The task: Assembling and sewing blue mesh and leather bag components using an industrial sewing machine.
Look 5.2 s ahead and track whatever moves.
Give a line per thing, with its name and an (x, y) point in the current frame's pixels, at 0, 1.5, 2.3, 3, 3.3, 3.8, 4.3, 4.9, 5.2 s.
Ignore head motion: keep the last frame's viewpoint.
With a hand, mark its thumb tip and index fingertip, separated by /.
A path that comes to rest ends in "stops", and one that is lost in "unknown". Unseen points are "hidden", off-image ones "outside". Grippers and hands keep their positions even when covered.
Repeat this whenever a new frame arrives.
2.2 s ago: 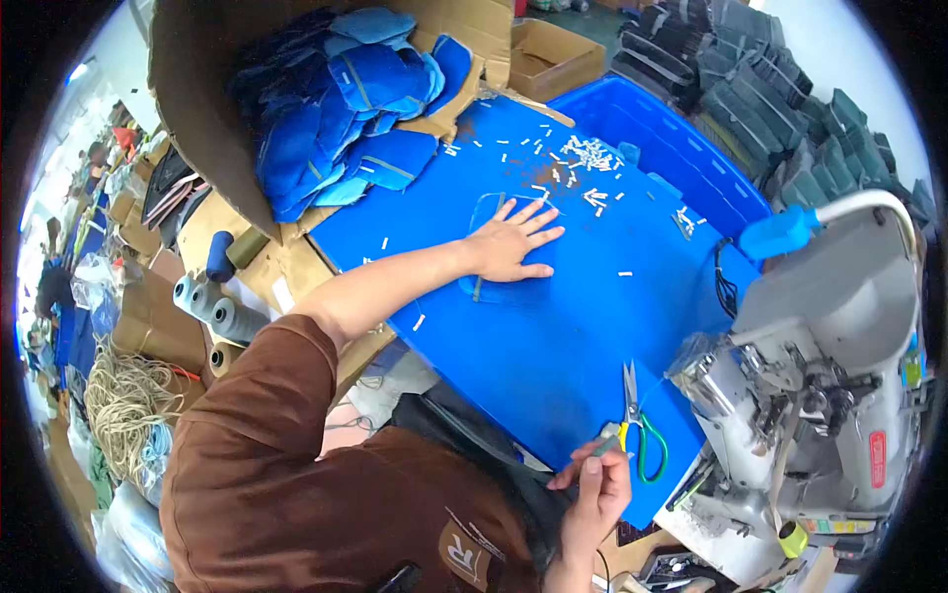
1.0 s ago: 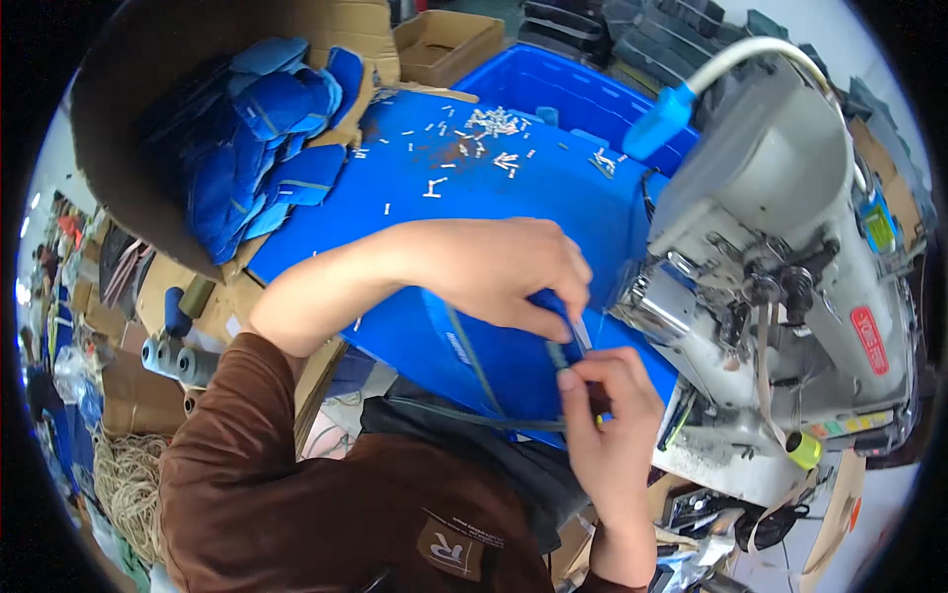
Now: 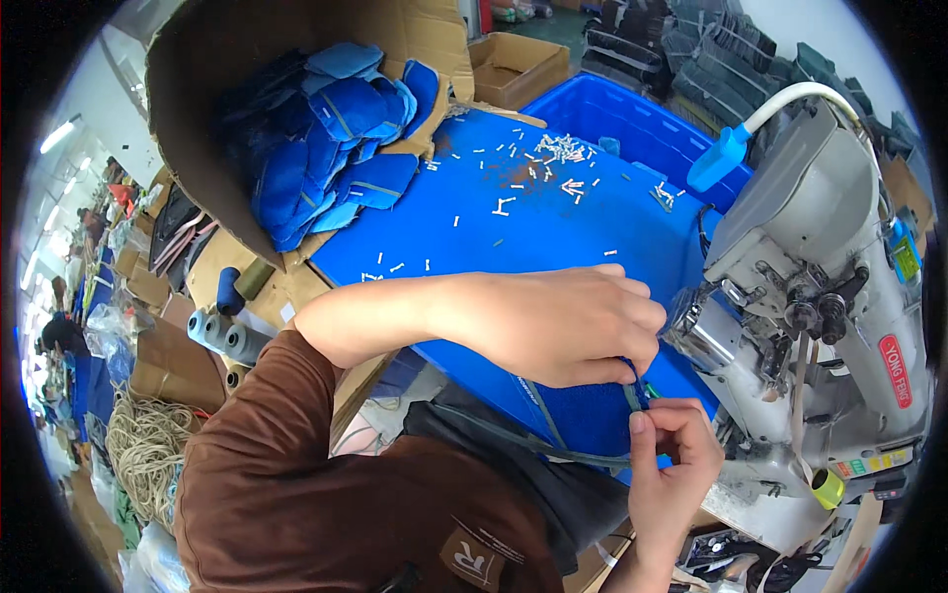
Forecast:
blue mesh bag panel: (581, 403) (596, 347) (632, 318) (663, 287) (669, 294) (657, 306) (664, 290) (667, 283) (666, 275)
gray piping strip: (551, 451) (601, 445) (610, 404) (670, 389) (617, 427) (586, 409) (590, 392) (571, 378) (571, 374)
left hand: (620, 387)/(624, 371) (659, 333)/(663, 325) (702, 291)/(722, 296) (657, 362)/(687, 345) (668, 361)/(686, 343) (652, 377)/(679, 360) (654, 357)/(682, 342) (653, 348)/(675, 338) (654, 340)/(678, 329)
right hand: (634, 416)/(650, 425) (656, 379)/(649, 396) (688, 333)/(673, 344) (652, 409)/(649, 402) (550, 506)/(557, 489) (665, 356)/(656, 366) (665, 341)/(666, 333) (640, 336)/(643, 341) (652, 340)/(644, 332)

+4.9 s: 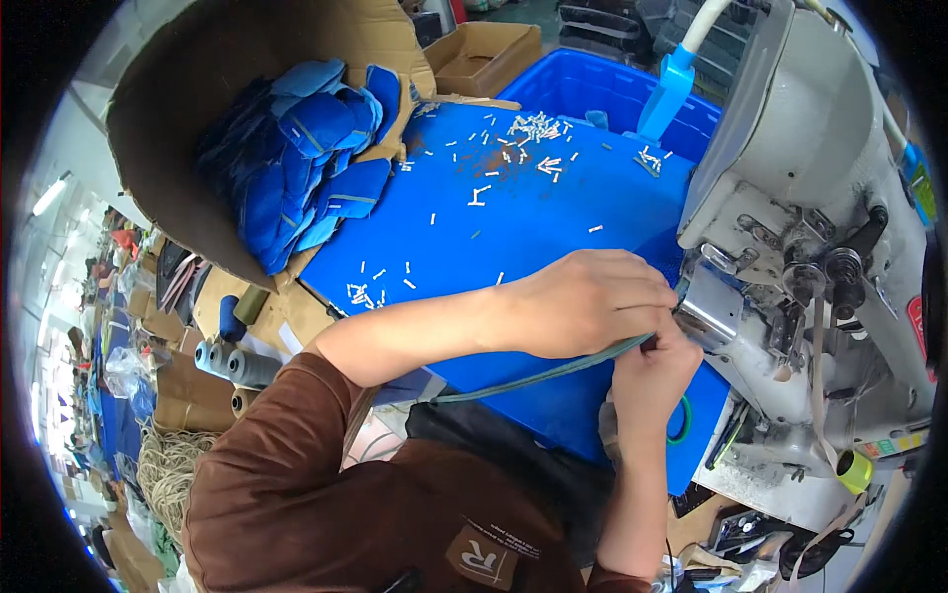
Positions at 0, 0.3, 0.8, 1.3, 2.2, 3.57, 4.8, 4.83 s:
blue mesh bag panel: (647, 255) (646, 246) (635, 251) (635, 260) (639, 260) (643, 256) (610, 369) (614, 371)
gray piping strip: (551, 372) (551, 368) (558, 372) (560, 380) (566, 388) (557, 373) (561, 381) (562, 383)
right hand: (626, 318)/(630, 323) (641, 321)/(631, 313) (654, 320)/(645, 325) (661, 318)/(650, 337) (667, 318)/(651, 332) (640, 322)/(634, 333) (656, 320)/(646, 330) (659, 320)/(649, 328)

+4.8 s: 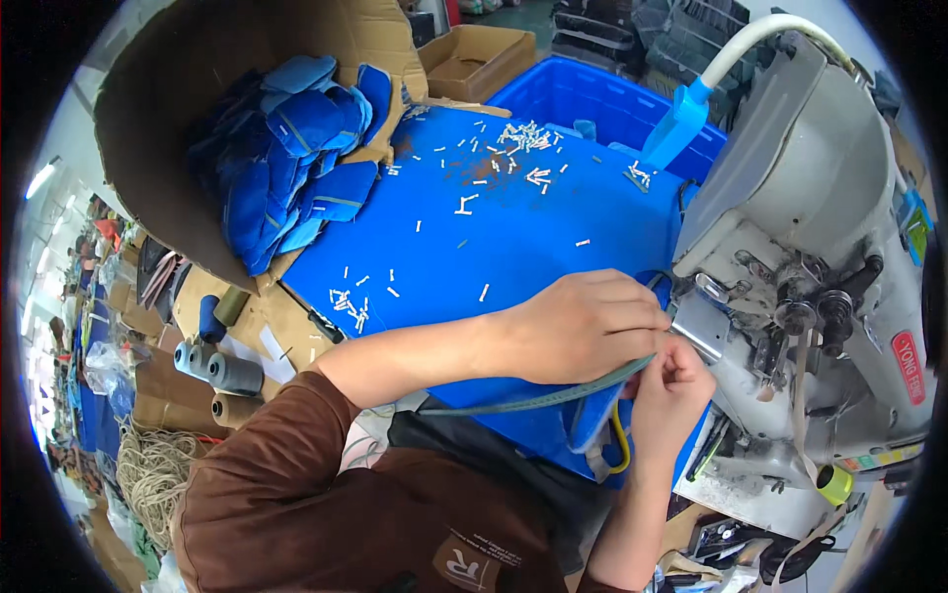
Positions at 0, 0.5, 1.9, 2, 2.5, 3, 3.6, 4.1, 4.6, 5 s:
blue mesh bag panel: (603, 388) (621, 397) (650, 284) (649, 282) (651, 277) (655, 283) (651, 270) (632, 270) (631, 283) (634, 286)
left hand: (637, 350)/(658, 341) (649, 357)/(664, 337) (632, 366)/(665, 353) (632, 361)/(665, 348) (632, 345)/(658, 333) (625, 325)/(656, 315) (627, 328)/(658, 325) (628, 344)/(659, 333) stops
right hand: (649, 339)/(639, 347) (668, 339)/(659, 337) (659, 340)/(649, 345) (661, 338)/(652, 342) (649, 341)/(642, 347) (611, 332)/(617, 348) (624, 336)/(619, 354) (636, 337)/(626, 348) (665, 332)/(647, 345) (650, 346)/(640, 366)

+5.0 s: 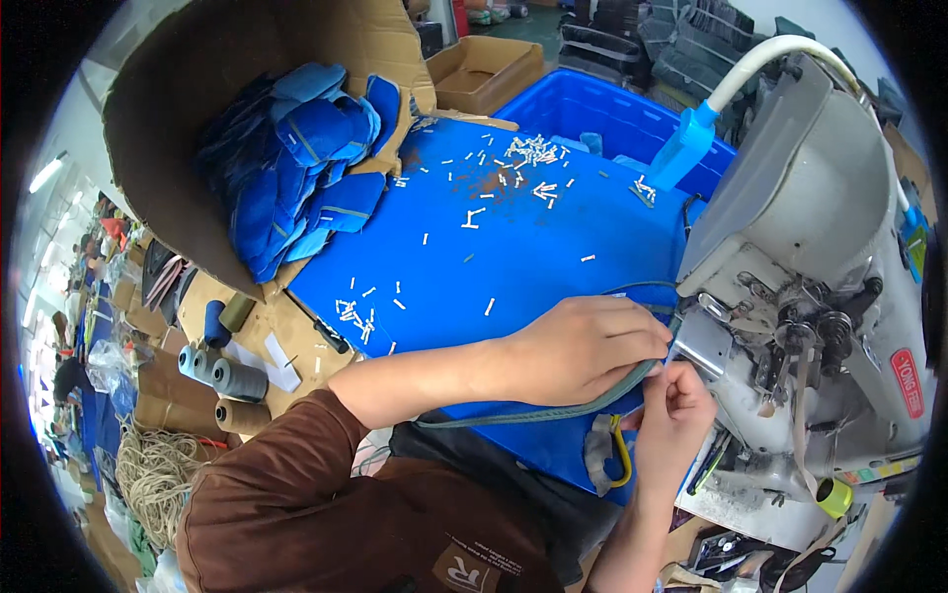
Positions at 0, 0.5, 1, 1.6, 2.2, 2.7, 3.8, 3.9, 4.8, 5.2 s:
blue mesh bag panel: (637, 302) (636, 297) (635, 290) (635, 285) (633, 299) (618, 369) (621, 351) stops
gray piping strip: (555, 414) (556, 420) (556, 413) (545, 399) (552, 404) (557, 405) (566, 418) (567, 419) (630, 405) (655, 367)
green and yellow handled scissors: (616, 433) (616, 433) (616, 433) (616, 433) (616, 433) (616, 433) (616, 433) (616, 433) (713, 472) (691, 441)
left hand: (630, 364)/(664, 351) (632, 373)/(665, 357) (635, 362)/(663, 351) (630, 354)/(662, 347) (639, 363)/(663, 354) (638, 356)/(665, 345) (639, 368)/(665, 352) (641, 370)/(667, 352) (660, 377)/(654, 395) (658, 379)/(650, 402)
right hand: (652, 361)/(642, 381) (660, 353)/(646, 359) (651, 350)/(643, 359) (627, 355)/(624, 356) (643, 358)/(638, 359) (654, 359)/(648, 367) (649, 367)/(642, 377) (647, 372)/(644, 369) (700, 514)/(716, 490) (696, 490)/(714, 465)

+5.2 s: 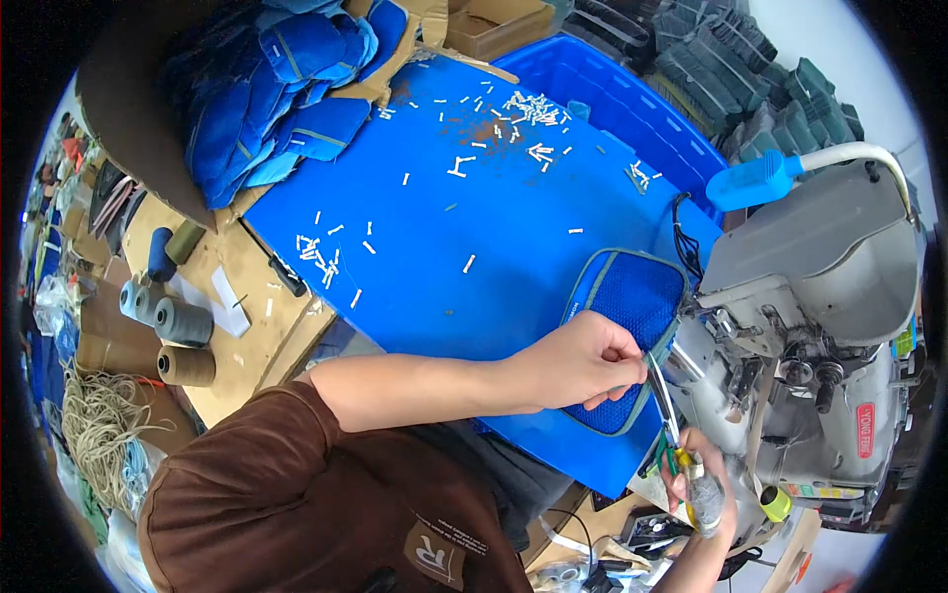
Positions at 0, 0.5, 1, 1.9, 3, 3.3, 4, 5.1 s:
gray piping strip: (646, 360) (636, 343) (626, 326) (516, 400) (515, 400) (514, 399) (506, 395) hidden
green and yellow handled scissors: (674, 437) (663, 445) (631, 464) (625, 452) (632, 447) (638, 445) (644, 436) (684, 441)
left hand: (647, 372)/(635, 392) (626, 380)/(611, 385) (655, 349)/(631, 362) (662, 346)/(644, 366) (665, 348)/(647, 368) (660, 350)/(639, 368) (656, 348)/(640, 365) (655, 324)/(653, 314)
right hand: (666, 480)/(676, 457) (623, 479)/(652, 469) (631, 498)/(573, 493) (634, 487)/(574, 477) (645, 480)/(574, 478) (659, 475)/(579, 471) (661, 456)/(586, 465) (681, 472)/(679, 466)

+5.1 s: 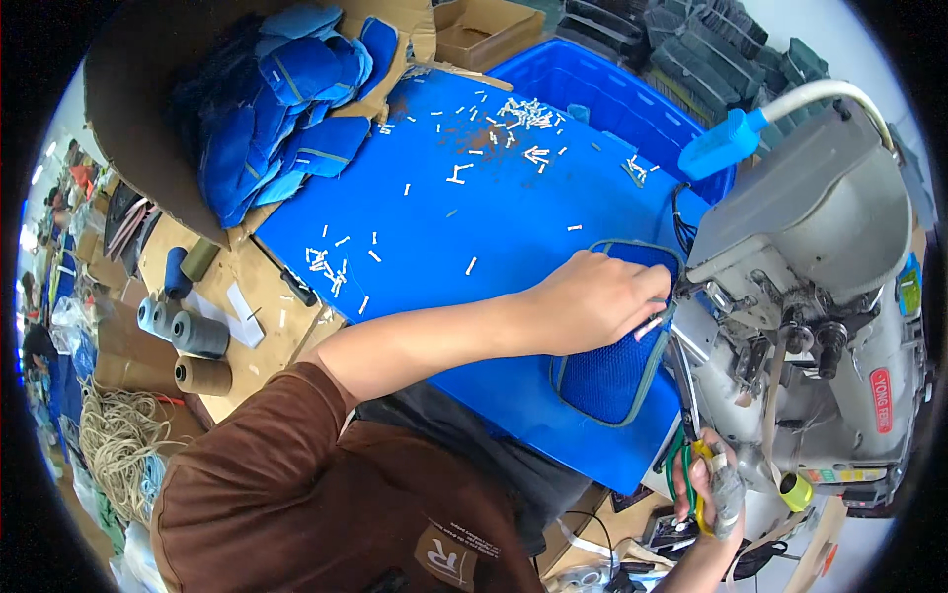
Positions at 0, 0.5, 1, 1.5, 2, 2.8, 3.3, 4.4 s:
blue mesh bag panel: (613, 338) (613, 331) (611, 328) (611, 331) (610, 316) (612, 336) (613, 340) (604, 335)
gray piping strip: hidden (638, 310) (654, 302) (660, 305) (462, 358) (464, 374) (472, 367) (465, 381)
green and yellow handled scissors: (690, 427) (710, 404) (713, 391) (705, 390) (665, 437) (613, 440) stops
left hand: (653, 310)/(650, 300) (657, 325)/(661, 311) (662, 325)/(661, 318) (653, 350)/(662, 322) (663, 326)/(652, 291) (647, 332)/(648, 322) (656, 341)/(654, 334) (653, 333)/(650, 306)
right hand: (690, 462)/(691, 457) (708, 451)/(725, 439) (710, 448)/(741, 428) (692, 443)/(732, 425) (650, 487)/(676, 469) (653, 356)/(664, 349) (647, 369)/(659, 357) (661, 339)/(653, 348)

